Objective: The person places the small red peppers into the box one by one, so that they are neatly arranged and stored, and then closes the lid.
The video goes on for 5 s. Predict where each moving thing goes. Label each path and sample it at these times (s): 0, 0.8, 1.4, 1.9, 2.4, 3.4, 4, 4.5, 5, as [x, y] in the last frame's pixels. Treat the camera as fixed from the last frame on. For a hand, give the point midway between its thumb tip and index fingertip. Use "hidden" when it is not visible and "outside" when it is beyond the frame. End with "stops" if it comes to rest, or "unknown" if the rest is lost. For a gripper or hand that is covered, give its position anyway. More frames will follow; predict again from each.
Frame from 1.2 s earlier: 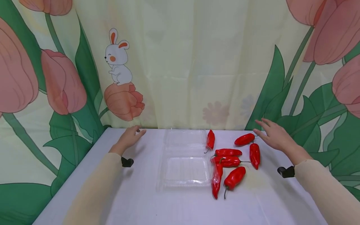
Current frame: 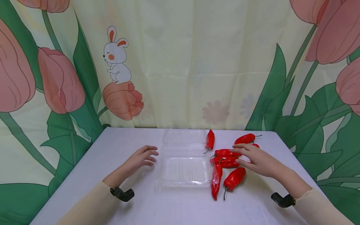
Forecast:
plump red pepper: [235, 178] [234, 180] [238, 181] [242, 172] [235, 169] [226, 167] [222, 167] [216, 168] [210, 168]
left hand: [157, 151] [160, 157] [161, 159] stops
right hand: [237, 159] [234, 182] [240, 181] [244, 171] [237, 168] [227, 166] [223, 166] [217, 165] [211, 166]

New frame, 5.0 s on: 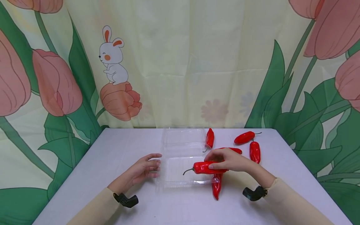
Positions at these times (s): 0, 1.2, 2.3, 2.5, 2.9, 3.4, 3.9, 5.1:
plump red pepper: [209, 167] [195, 173] [194, 177] stops
right hand: [210, 165] [194, 170] [193, 177] [194, 176] [194, 176] [194, 174] [195, 171] [201, 166]

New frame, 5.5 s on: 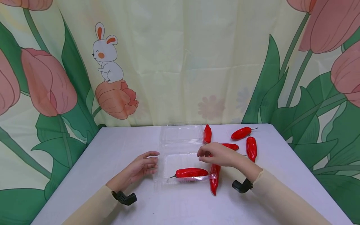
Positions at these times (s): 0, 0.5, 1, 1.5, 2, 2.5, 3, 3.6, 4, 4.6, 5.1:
long tapered red pepper: [214, 174] [214, 174] [214, 174] [214, 174] [214, 174] [214, 174] [215, 174] [222, 172] [223, 171] [225, 165] [223, 163]
right hand: [202, 161] [206, 160] [212, 154] [218, 156] [220, 162] [217, 164] [218, 164] [221, 162] [222, 161] [222, 157] [220, 154]

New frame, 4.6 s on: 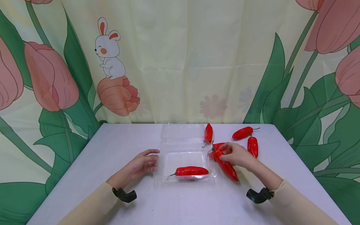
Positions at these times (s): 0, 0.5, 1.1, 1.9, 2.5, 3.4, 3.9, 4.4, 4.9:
long tapered red pepper: [226, 165] [224, 163] [223, 161] [219, 159] [215, 157] [207, 157] [202, 158] [196, 158] [192, 158]
right hand: [223, 156] [221, 153] [217, 153] [212, 153] [208, 153] [199, 153] [194, 154] [189, 155] [186, 155]

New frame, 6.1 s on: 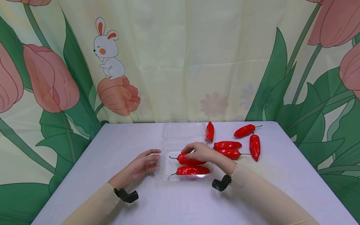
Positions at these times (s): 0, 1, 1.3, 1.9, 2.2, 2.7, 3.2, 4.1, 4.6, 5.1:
right hand: [186, 157] [189, 160] [189, 161] [190, 160] [191, 159] [192, 156] [194, 154] [200, 148] [207, 145] [213, 146]

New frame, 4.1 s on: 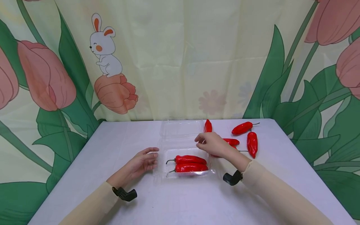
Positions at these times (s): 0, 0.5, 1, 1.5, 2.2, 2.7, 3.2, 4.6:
red pepper with long straight stem: [223, 152] [223, 152] [223, 152] [223, 152] [223, 150] [223, 150] [224, 149] [212, 144]
right hand: [198, 145] [205, 142] [211, 143] [216, 150] [216, 152] [219, 147] [219, 143] [213, 132]

